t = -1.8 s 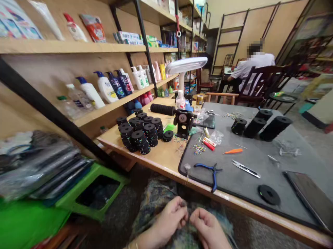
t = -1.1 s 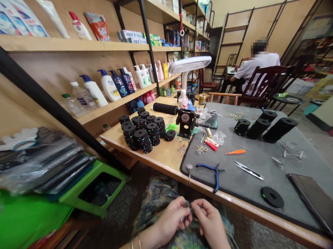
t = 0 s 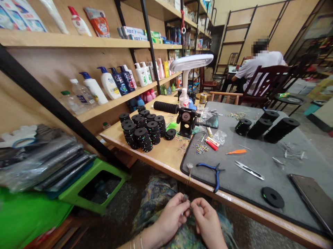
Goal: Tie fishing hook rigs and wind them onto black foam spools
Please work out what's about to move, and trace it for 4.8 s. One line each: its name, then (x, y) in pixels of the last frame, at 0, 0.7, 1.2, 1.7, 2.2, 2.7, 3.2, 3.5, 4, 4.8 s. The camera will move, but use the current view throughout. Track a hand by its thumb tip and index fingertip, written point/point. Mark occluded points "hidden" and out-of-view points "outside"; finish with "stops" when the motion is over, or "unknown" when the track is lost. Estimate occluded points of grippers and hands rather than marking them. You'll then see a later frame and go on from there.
right hand: (190, 200)/(192, 210) (187, 204)/(190, 214) (187, 202)/(189, 214) (189, 200)/(190, 211) (191, 199)/(191, 207) (195, 197)/(194, 206) (193, 199)/(193, 207) (188, 206)/(191, 215) (190, 212)/(192, 218) (193, 208)/(196, 216)

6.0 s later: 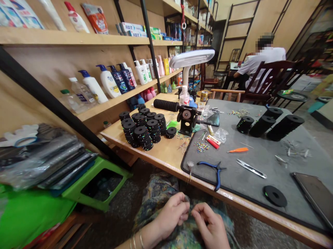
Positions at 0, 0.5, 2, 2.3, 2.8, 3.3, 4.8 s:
small dark bunch of line stoppers on wire: (186, 199) (188, 203) (183, 204) (183, 196) (178, 187) (184, 197) hidden
left hand: (191, 205)/(185, 205) (192, 208)/(187, 209) (191, 208)/(190, 208) (189, 199)/(187, 203) (184, 190)/(181, 192) (188, 202)/(188, 203) (176, 157)/(180, 149)
right hand: (192, 210)/(192, 217) (193, 203)/(190, 203) (192, 203)/(193, 209) (190, 207)/(194, 215) (195, 207)/(198, 214) (194, 204)/(197, 214) unknown

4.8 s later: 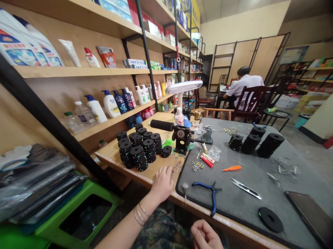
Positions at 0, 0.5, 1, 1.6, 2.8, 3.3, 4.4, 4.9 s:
pale gray bunch of line stoppers on wire: (185, 187) (183, 186) (180, 223) (183, 231) (177, 226) stops
left hand: (170, 178)/(175, 169) (184, 189)/(183, 194) (184, 236)/(183, 232) (186, 242)/(183, 239) (185, 233)/(182, 234) (184, 235)/(182, 236) stops

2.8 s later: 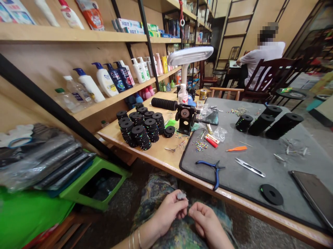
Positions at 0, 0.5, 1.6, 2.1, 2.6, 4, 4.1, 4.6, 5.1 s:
pale gray bunch of line stoppers on wire: (181, 196) (181, 196) (181, 196) (182, 197) (183, 199) (175, 187) (175, 186) (180, 194) (182, 190)
left hand: (189, 202)/(186, 203) (188, 204)/(186, 204) (188, 204)/(185, 205) (189, 205)/(185, 205) (189, 207)/(186, 207) (185, 189)/(185, 187) (183, 186)/(183, 187) (189, 198)/(188, 201) (192, 193)/(187, 200)

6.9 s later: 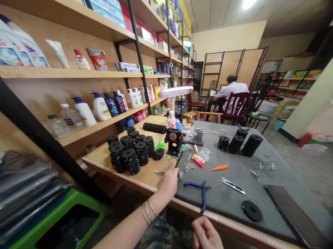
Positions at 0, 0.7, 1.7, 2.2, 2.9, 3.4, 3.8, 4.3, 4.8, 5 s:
silver thread snips: (232, 185) (232, 185) (226, 190) (189, 228) (188, 227) (220, 177) (227, 183) stops
left hand: (177, 178)/(183, 174) (191, 215)/(190, 222) (181, 224)/(177, 231) (183, 232)/(180, 238) (181, 233)/(179, 240) (184, 228)/(182, 237) (167, 203)/(168, 212) (145, 198)/(150, 199) (150, 203)/(155, 190) (150, 203)/(154, 189)
right hand: (194, 221)/(194, 231) (188, 223)/(185, 233) (224, 195)/(223, 192) (189, 233)/(191, 240) (187, 227)/(192, 240) (219, 179)/(222, 178) (166, 213)/(164, 218) (161, 191)/(162, 199) (158, 187)/(157, 192) (158, 187)/(157, 191)

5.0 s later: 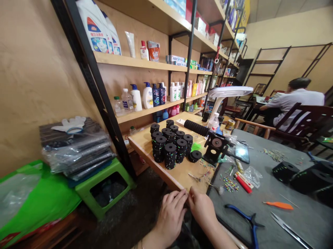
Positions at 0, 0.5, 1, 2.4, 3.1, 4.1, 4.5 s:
left hand: (183, 209)/(189, 195) (184, 207)/(190, 195) (183, 206)/(188, 195) (183, 206)/(188, 195) outside outside outside
right hand: (191, 193)/(189, 197) (196, 201)/(194, 209) (215, 224)/(218, 234) (215, 220)/(213, 218) outside outside outside/(219, 248)

